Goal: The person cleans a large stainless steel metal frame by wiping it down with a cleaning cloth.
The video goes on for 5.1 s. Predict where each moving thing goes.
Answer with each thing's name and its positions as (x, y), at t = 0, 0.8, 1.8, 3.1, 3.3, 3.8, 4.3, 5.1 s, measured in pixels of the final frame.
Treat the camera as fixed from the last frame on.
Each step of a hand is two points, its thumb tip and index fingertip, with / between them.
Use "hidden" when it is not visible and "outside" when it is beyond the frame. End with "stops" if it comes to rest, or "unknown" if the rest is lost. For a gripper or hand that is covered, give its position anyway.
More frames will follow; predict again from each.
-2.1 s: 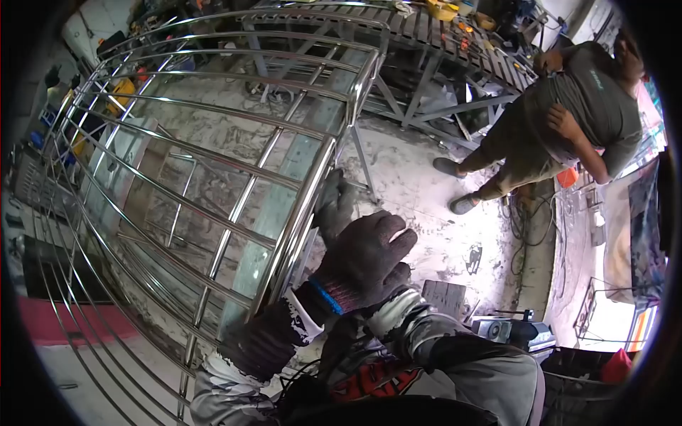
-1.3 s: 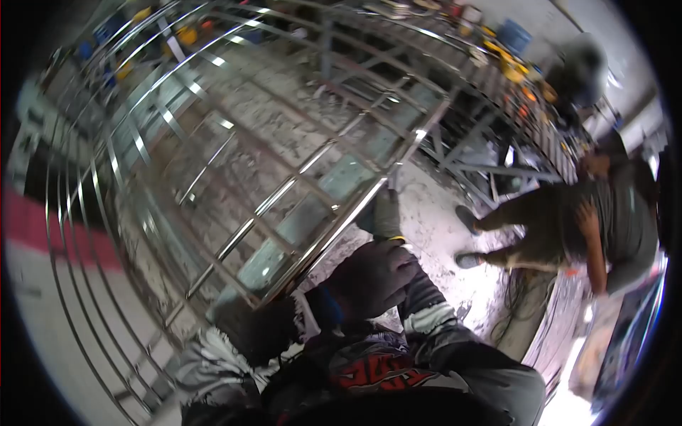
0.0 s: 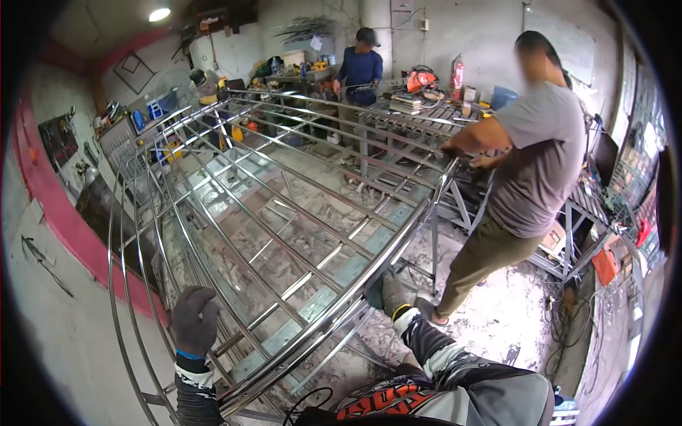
dark green cleaning cloth: (374, 291) (346, 323) (336, 318) (350, 321) (354, 305) (417, 227) (393, 236) (236, 392)
left hand: (209, 304)/(211, 295) (284, 332)/(286, 325) (272, 330)/(273, 324) (252, 317)/(254, 312) (208, 329)/(208, 319) (151, 406)/(142, 399) (158, 404)/(152, 401) (157, 402)/(149, 397)
right hand: (384, 271)/(381, 268) (350, 300)/(342, 301) (346, 305)/(343, 310) (358, 302)/(352, 300) (363, 289)/(356, 292) (407, 229)/(409, 221) (412, 264)/(389, 261) (240, 396)/(230, 385)

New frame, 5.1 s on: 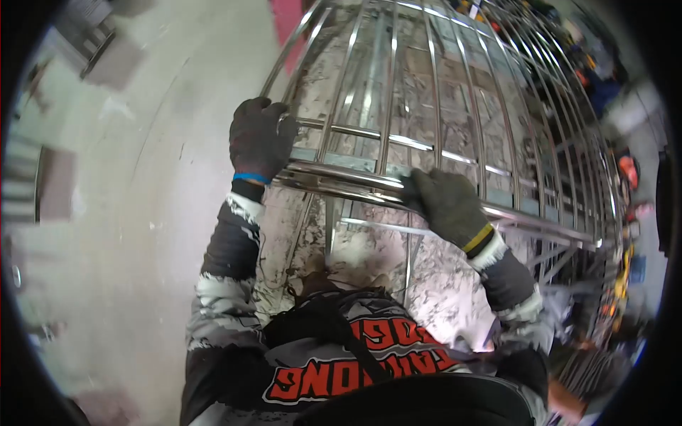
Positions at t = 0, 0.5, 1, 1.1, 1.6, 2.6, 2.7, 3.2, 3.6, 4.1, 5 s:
dark green cleaning cloth: (411, 192) (350, 170) (459, 231) (419, 212) (472, 241) (349, 193) (347, 189) (349, 190) (357, 190) (362, 188) (475, 205)
left hand: (288, 121)/(281, 109) (282, 115)/(287, 96) (324, 129)/(328, 115) (322, 130)/(325, 118) (322, 140)/(323, 124) (420, 115)/(436, 109) (415, 139)/(430, 130) (395, 149)/(410, 142) (388, 164)/(403, 157) (389, 162)/(402, 155) (387, 169)/(399, 161)
right hand: (410, 199)/(412, 180) (365, 182)/(361, 168) (460, 225)/(468, 216) (426, 217)/(447, 206) (476, 242)/(491, 245) (344, 198)/(363, 190) (342, 198)/(361, 190) (346, 202)/(361, 193) (356, 202)/(372, 194) (356, 201)/(373, 191) (474, 208)/(480, 215)

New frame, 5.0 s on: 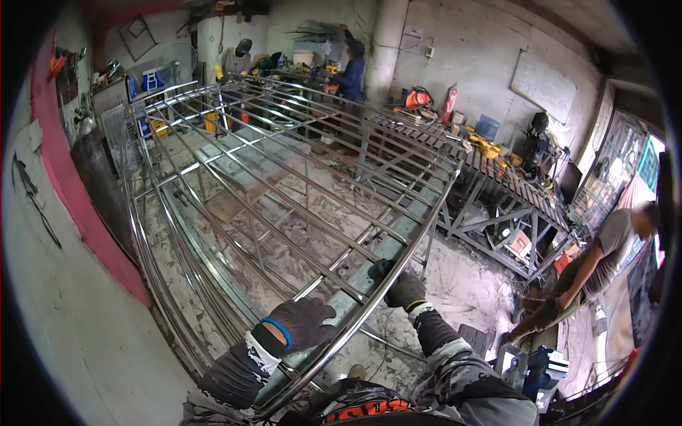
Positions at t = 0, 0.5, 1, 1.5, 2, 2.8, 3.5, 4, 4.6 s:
dark green cleaning cloth: (382, 273) (382, 270) (376, 280) (373, 283) (377, 275) (372, 281) (370, 340) (352, 402) (251, 389)
left hand: (336, 330)/(329, 316) (335, 332)/(330, 315) (340, 334)/(336, 318) (339, 333)/(335, 314) (328, 333)/(332, 316) (273, 324)/(280, 306) (356, 413)/(343, 389) (344, 416)/(338, 415) (251, 404)/(237, 397)
right hand: (385, 276)/(389, 272) (378, 275)/(382, 267) (370, 289)/(373, 283) (364, 295)/(366, 289) (372, 280)/(374, 272) (362, 295)/(364, 285) (376, 339)/(378, 325) (367, 407)/(363, 395) (359, 401)/(351, 391)

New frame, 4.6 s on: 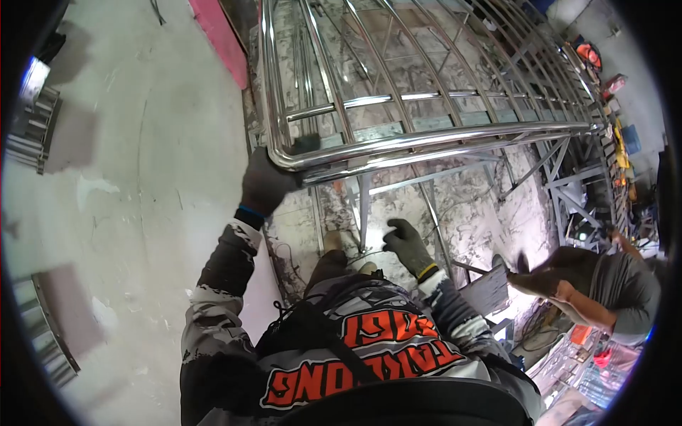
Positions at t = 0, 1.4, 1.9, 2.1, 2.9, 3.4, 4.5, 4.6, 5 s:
dark green cleaning cloth: (303, 147) (320, 142) (299, 152) (317, 148) (320, 153) (309, 151) (364, 236) (361, 236) (353, 189)
left hand: (291, 163)/(282, 150) (329, 173)/(334, 154) (310, 170)/(308, 162) (346, 169)/(344, 154) (339, 187)/(336, 168) (321, 171)/(282, 138) (351, 253)/(346, 224) (338, 264)/(335, 236) (339, 236)/(345, 212)
right hand: (387, 236)/(388, 224) (395, 252)/(397, 244) (398, 257)/(401, 249) (397, 255)/(399, 247) (405, 254)/(406, 245) (427, 246)/(426, 237) (368, 246)/(363, 224) (367, 243)/(362, 224) (349, 186)/(355, 179)

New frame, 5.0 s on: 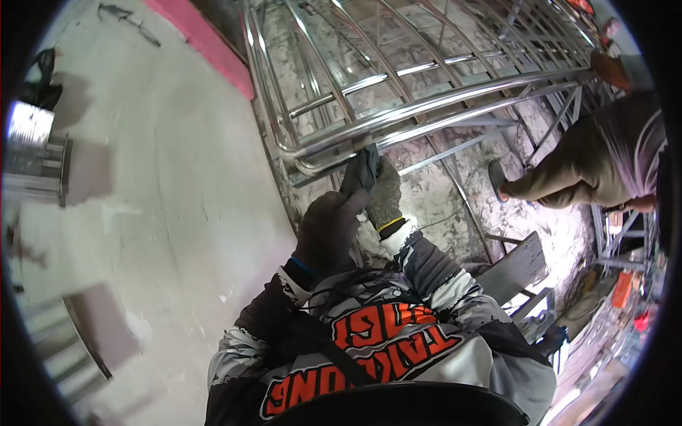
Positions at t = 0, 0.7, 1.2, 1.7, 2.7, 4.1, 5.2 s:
dark green cleaning cloth: (362, 170) (334, 183) (332, 146) (500, 89) (535, 106) (529, 83) (525, 101)
left hand: (355, 218)/(357, 194) (314, 213)/(321, 192) (304, 166)/(314, 125) (493, 95)/(477, 75) (515, 113)/(541, 96) (502, 96)/(513, 67) (502, 97)/(519, 66)
right hand: (359, 169)/(365, 161) (325, 184)/(336, 183) (336, 153)/(356, 145) (469, 215)/(476, 209) (528, 121)/(518, 108) (536, 86)/(534, 86) (530, 103)/(529, 105)

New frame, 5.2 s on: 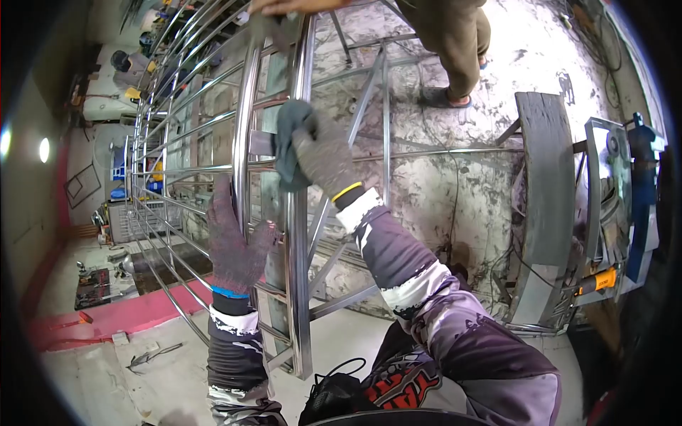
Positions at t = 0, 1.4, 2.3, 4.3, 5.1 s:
dark green cleaning cloth: (293, 142) (224, 288) (262, 338) (207, 336) (203, 335)
left hand: (264, 226)/(224, 178) (205, 358)/(180, 335) (232, 377)/(219, 373) (223, 345)/(222, 338) (190, 335)/(191, 329)
right hand: (296, 135)/(303, 128) (246, 294)/(237, 287) (259, 335)/(250, 328) (236, 341)/(229, 335) (235, 340)/(228, 330)

